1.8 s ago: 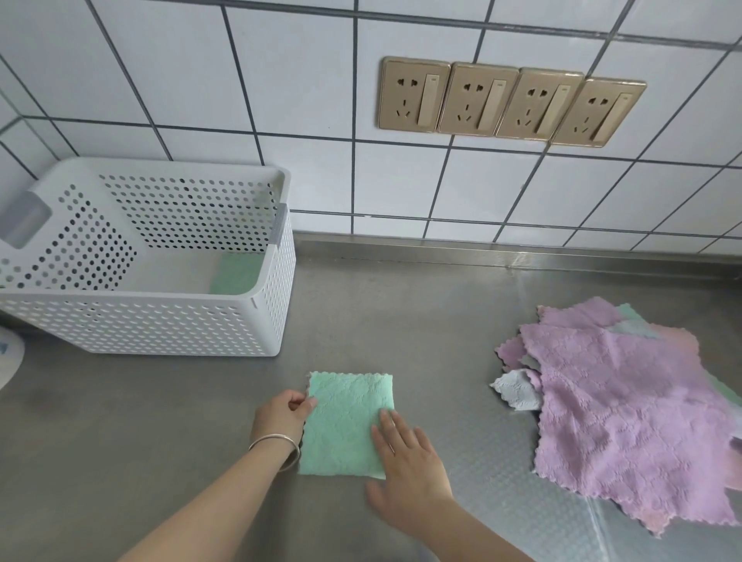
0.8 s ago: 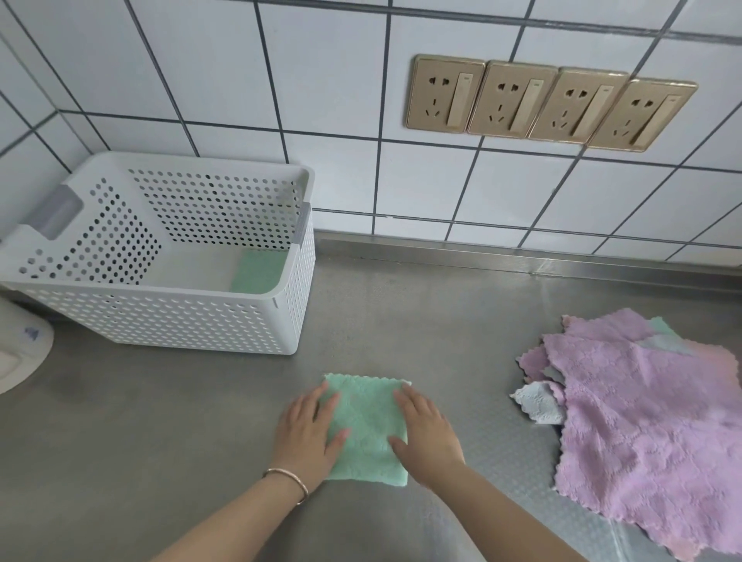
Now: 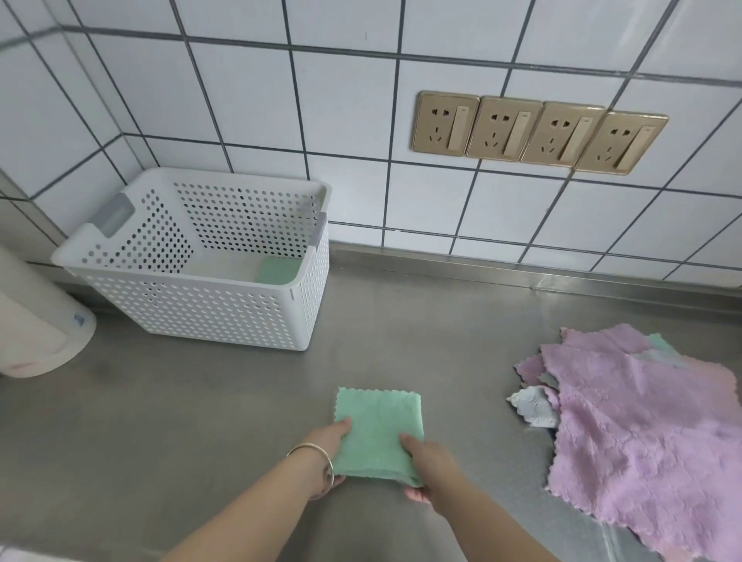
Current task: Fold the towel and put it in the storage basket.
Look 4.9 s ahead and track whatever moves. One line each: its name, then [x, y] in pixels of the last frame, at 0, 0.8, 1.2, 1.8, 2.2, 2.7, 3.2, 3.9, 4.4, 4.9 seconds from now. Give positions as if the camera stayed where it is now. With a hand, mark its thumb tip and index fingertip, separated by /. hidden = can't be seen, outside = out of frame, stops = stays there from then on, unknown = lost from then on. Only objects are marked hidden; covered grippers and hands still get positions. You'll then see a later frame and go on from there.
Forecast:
green towel: [378, 433] [239, 229] [204, 201] [222, 273] [222, 278] [226, 281] [219, 268] stops
grey and pink patterned towel: [647, 440] [647, 440] [647, 440] [647, 440] [647, 440] [647, 440] [647, 440] [647, 440] [671, 438] [696, 429]
left hand: [355, 418]/[355, 437] [178, 207]/[188, 233] [171, 187]/[172, 195] [191, 263]/[192, 265] [183, 267]/[184, 270] [203, 282]/[212, 263] [233, 196]/[242, 191] [477, 410]/[481, 405] [569, 491]/[573, 473] [575, 464]/[590, 465]
right hand: [398, 437]/[398, 453] [295, 242]/[289, 270] [239, 214]/[243, 226] [245, 282]/[244, 284] [241, 285]/[243, 288] [228, 285]/[246, 260] [227, 205]/[240, 205] [524, 465]/[521, 452] [597, 513]/[583, 511] [651, 496]/[648, 486]

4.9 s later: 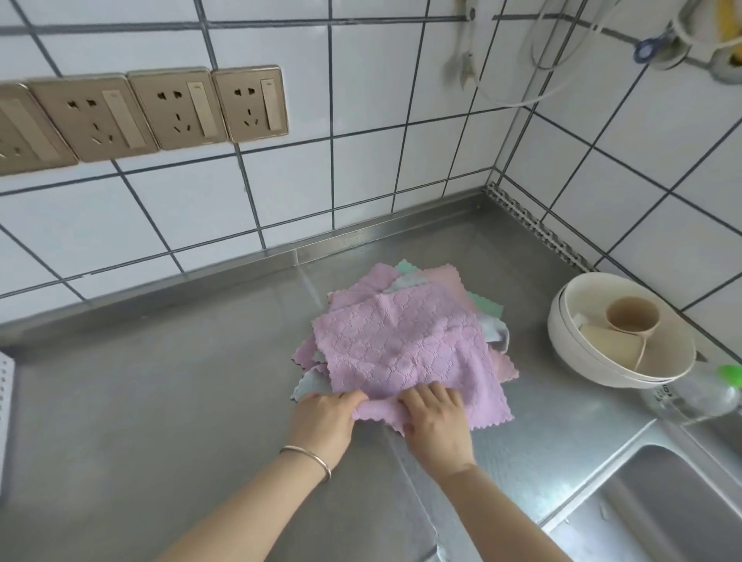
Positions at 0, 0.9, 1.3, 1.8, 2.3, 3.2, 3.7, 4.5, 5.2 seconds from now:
grey and pink patterned towel: [408, 350] [101, 352] [57, 442] [143, 490] [124, 467] [140, 532] [158, 517] [151, 518] [149, 519]
left hand: [345, 435]/[358, 426] outside outside outside outside [30, 549]/outside [41, 527]/[54, 544] [29, 532]/[37, 529] outside/[73, 538]
right hand: [410, 419]/[408, 411] [218, 234]/[208, 246] [251, 426]/[238, 427] [304, 505]/[293, 509] [281, 439]/[281, 447] [264, 432]/[263, 445] [265, 418]/[267, 427] [269, 415]/[269, 427] [276, 461]/[290, 424]

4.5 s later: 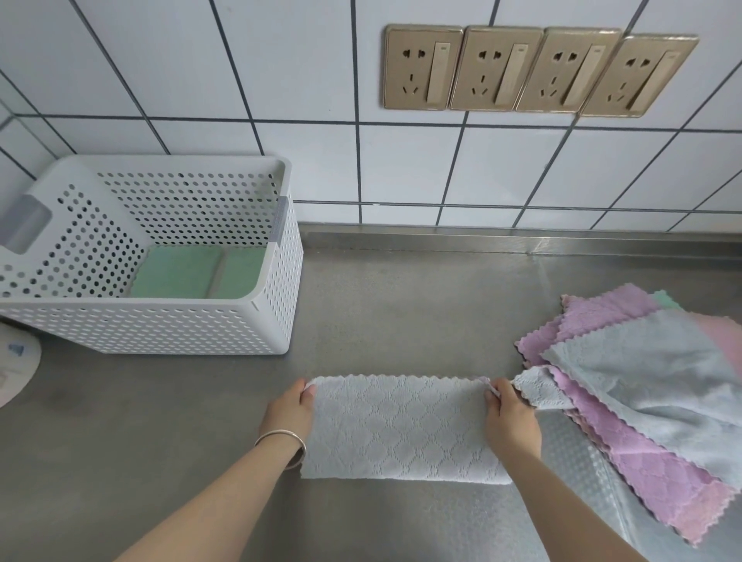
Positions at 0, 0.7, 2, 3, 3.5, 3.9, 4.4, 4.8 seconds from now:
grey and pink patterned towel: [403, 428] [403, 426] [393, 424] [353, 426] [351, 427] [353, 427] [354, 428] [373, 447]
left hand: [308, 384]/[303, 383] [324, 432]/[328, 404] [431, 426]/[425, 391] [327, 388]/[323, 403] [310, 409]/[303, 390] [329, 435]/[325, 405] [324, 438]/[301, 428] [339, 428]/[335, 435]
right hand: [494, 390]/[490, 401] [494, 436]/[510, 409] [478, 439]/[478, 423] [382, 498]/[365, 436] [384, 479]/[367, 434] [378, 456]/[377, 415] [401, 434]/[404, 402] [402, 432]/[401, 440]

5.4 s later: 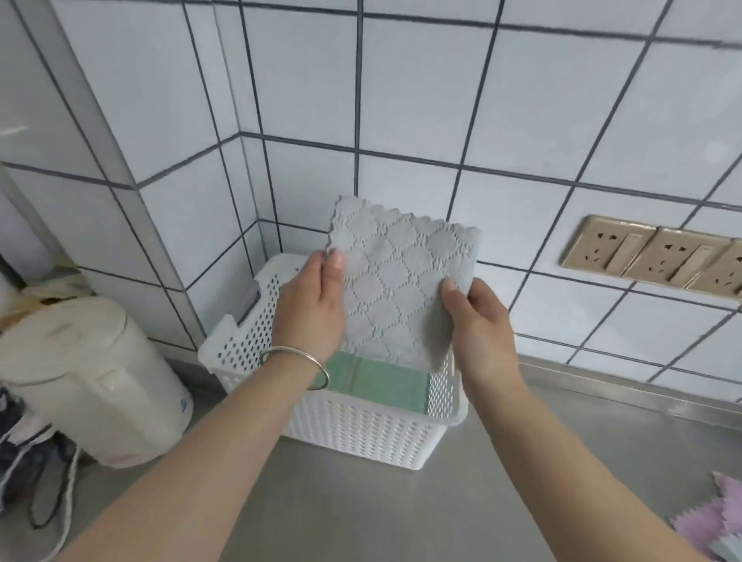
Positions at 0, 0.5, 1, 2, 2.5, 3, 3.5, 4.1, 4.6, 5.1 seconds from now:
grey and pink patterned towel: [400, 284] [321, 342] [317, 347] [323, 348] stops
pink and grey towel: outside outside outside outside outside outside outside [640, 422] [557, 522] [541, 553]
left hand: [336, 246]/[342, 273] [284, 324]/[286, 328] [284, 333]/[283, 332] [511, 377]/[519, 373] outside outside outside [564, 320]/[555, 319] outside outside
right hand: [441, 281]/[431, 294] [356, 349]/[353, 348] [346, 353]/[345, 350] [516, 363]/[514, 385] outside outside outside outside outside outside

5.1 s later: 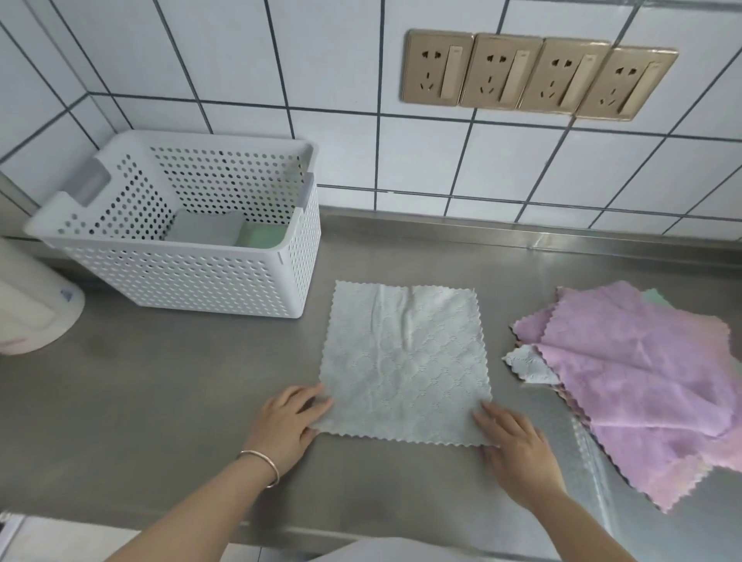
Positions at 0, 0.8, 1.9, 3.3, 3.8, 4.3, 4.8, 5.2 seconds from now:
pink and grey towel: [403, 364] [402, 374] [402, 386] [402, 385] [374, 373] [356, 370] [355, 376] [355, 377]
left hand: [313, 440]/[331, 410] [311, 405]/[302, 421] [324, 341]/[326, 347] [418, 413]/[416, 365] [416, 336]/[407, 355] [334, 342]/[336, 343] [322, 362]/[322, 341] [319, 364]/[317, 341]
right hand: [488, 464]/[473, 426] [493, 418]/[504, 437] [479, 351]/[477, 366] [474, 398]/[483, 400] [397, 394]/[393, 390] [389, 419]/[376, 377] [387, 420]/[375, 383] [374, 431]/[368, 391]

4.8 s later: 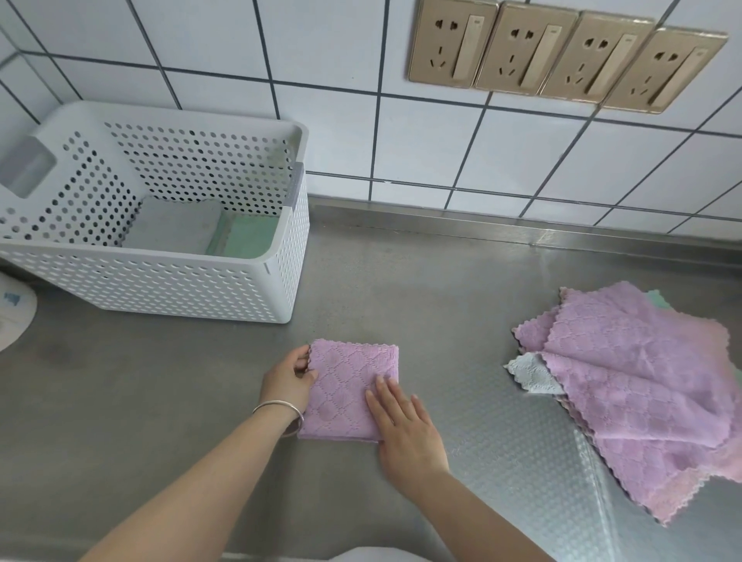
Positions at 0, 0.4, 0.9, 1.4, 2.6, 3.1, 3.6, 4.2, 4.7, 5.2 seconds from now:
pink and grey towel: [350, 389] [350, 391] [355, 391] [353, 391] [165, 151] [245, 227] [248, 233] [216, 206] hidden hidden
left hand: [313, 374]/[313, 350] [310, 376]/[307, 350] [343, 397]/[329, 359] [311, 389]/[291, 383] [118, 138]/[122, 159] [222, 227]/[220, 218] [219, 218]/[213, 225] [345, 260]/[344, 266] [512, 367]/[515, 364] [545, 358]/[539, 354]
right hand: [385, 439]/[371, 396] [372, 451]/[364, 405] [366, 407]/[379, 368] [400, 389]/[410, 364] [232, 154]/[238, 145] [277, 202]/[287, 201] [282, 220]/[290, 222] [353, 295]/[352, 294] [569, 432]/[568, 422] [592, 420]/[604, 424]

